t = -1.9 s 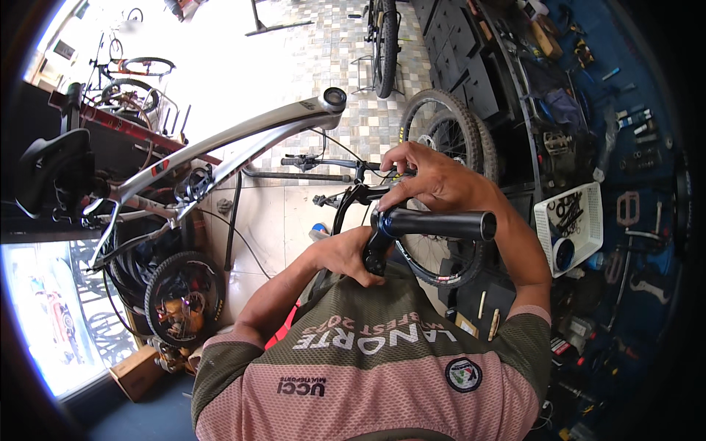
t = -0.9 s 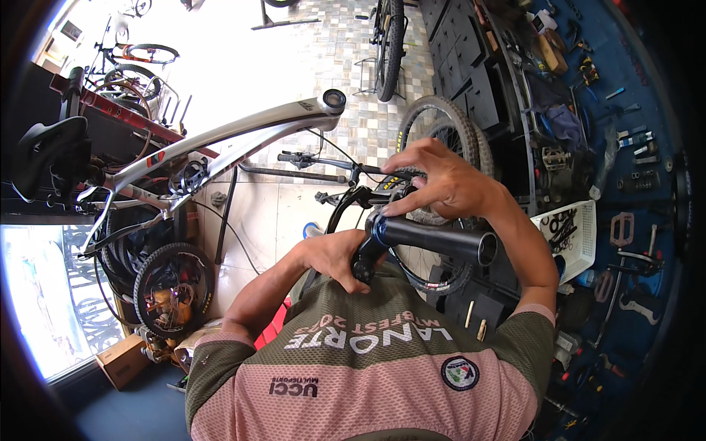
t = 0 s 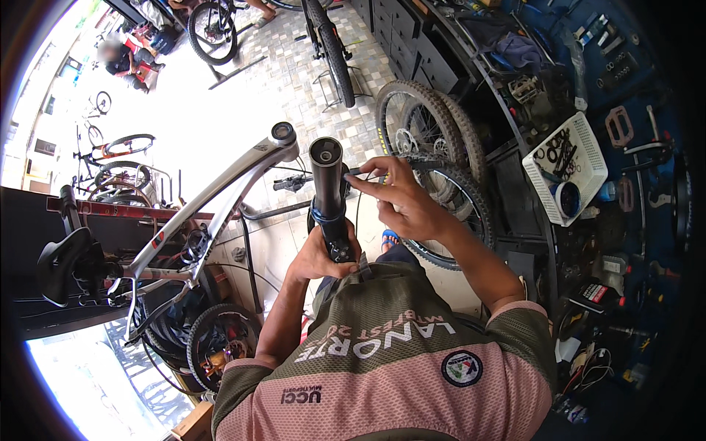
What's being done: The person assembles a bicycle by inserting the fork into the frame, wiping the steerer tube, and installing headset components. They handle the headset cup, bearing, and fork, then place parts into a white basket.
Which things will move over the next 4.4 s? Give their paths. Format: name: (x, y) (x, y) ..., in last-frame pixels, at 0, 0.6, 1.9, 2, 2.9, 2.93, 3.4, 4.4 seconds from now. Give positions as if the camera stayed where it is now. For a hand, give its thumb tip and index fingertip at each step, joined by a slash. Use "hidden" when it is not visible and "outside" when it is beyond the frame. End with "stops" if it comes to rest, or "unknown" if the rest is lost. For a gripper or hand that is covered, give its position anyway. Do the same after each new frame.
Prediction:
black bicycle suspension fork: (330, 216) (320, 221) (318, 199) (319, 198) (294, 197) (293, 198) (298, 211) (221, 257)
left hand: (355, 270)/(350, 238) (344, 276)/(339, 244) (367, 231)/(358, 216) (370, 231)/(358, 214) (344, 221)/(325, 212) (344, 221)/(325, 212) (332, 233)/(319, 200) (209, 153)/(202, 154)
right hand: (383, 210)/(347, 187) (366, 209)/(326, 196) (369, 222)/(332, 202) (359, 216)/(320, 195) (365, 195)/(365, 173) (368, 193)/(367, 175) (354, 186)/(343, 175) (535, 163)/(552, 157)

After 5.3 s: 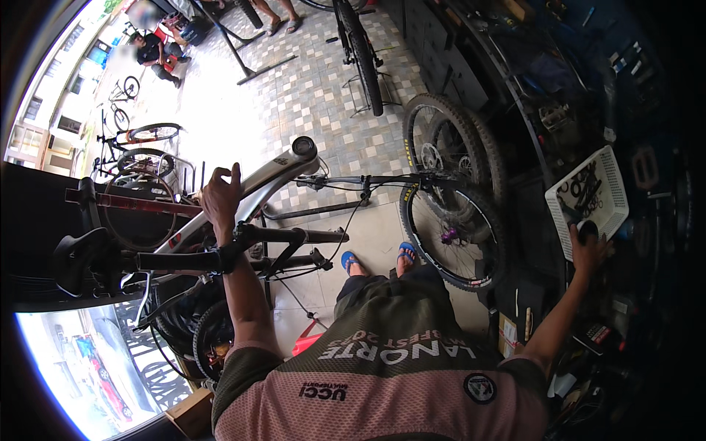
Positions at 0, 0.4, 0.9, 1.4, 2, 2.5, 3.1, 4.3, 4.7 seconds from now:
black bicycle suspension fork: (234, 249) (238, 254) (230, 263) (239, 249) stops
left hand: (238, 166)/(229, 175) (237, 166)/(232, 175) (236, 176)/(231, 186) (231, 180)/(228, 185) stops
right hand: (574, 228)/(591, 235) (391, 225)/(392, 205) (313, 207)/(318, 182) (301, 199)/(308, 184) (299, 193)/(306, 179) (303, 198)/(303, 184) (311, 189)/(309, 176) (307, 196)/(304, 187) (324, 181)/(316, 171)

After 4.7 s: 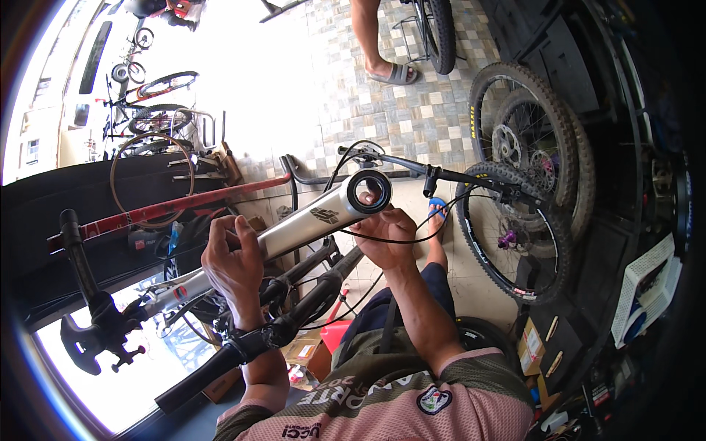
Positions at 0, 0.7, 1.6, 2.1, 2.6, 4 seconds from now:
black bicycle suspension fork: (265, 336) (264, 337) (262, 336) (256, 323) (262, 303) (266, 292)
left hand: (239, 218)/(238, 225) (239, 218)/(238, 223) (241, 214)/(239, 221) (245, 208)/(240, 216) (248, 193)/(242, 202) (232, 198)/(229, 207)
right hand: (388, 212)/(376, 194) (392, 216)/(382, 197) (347, 219)/(346, 198) (382, 228)/(376, 197) (394, 249)/(373, 209) (662, 195)/(660, 203)

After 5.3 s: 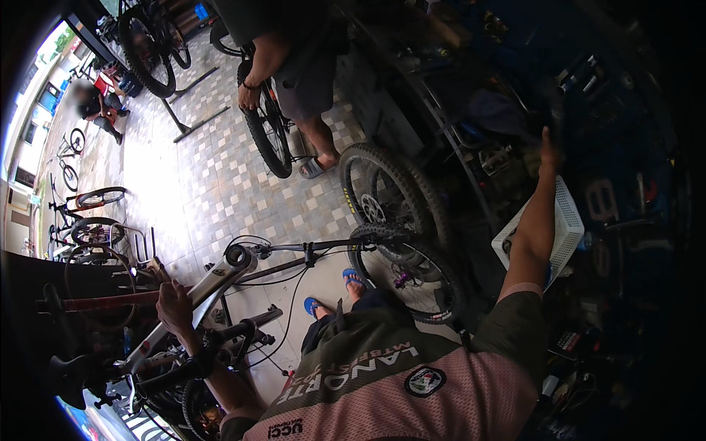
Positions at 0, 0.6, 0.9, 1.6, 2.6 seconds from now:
black bicycle suspension fork: (207, 355) (211, 353) (214, 347) (217, 342) (229, 350)
left hand: (175, 280)/(175, 290) (177, 281)/(175, 290) (183, 277)/(182, 285) (189, 272)/(190, 282) (197, 361)/(209, 342)
right hand: (548, 131)/(551, 146) (574, 128)/(574, 141) (571, 134)/(576, 133) (383, 233)/(378, 205) (249, 352)/(248, 344)

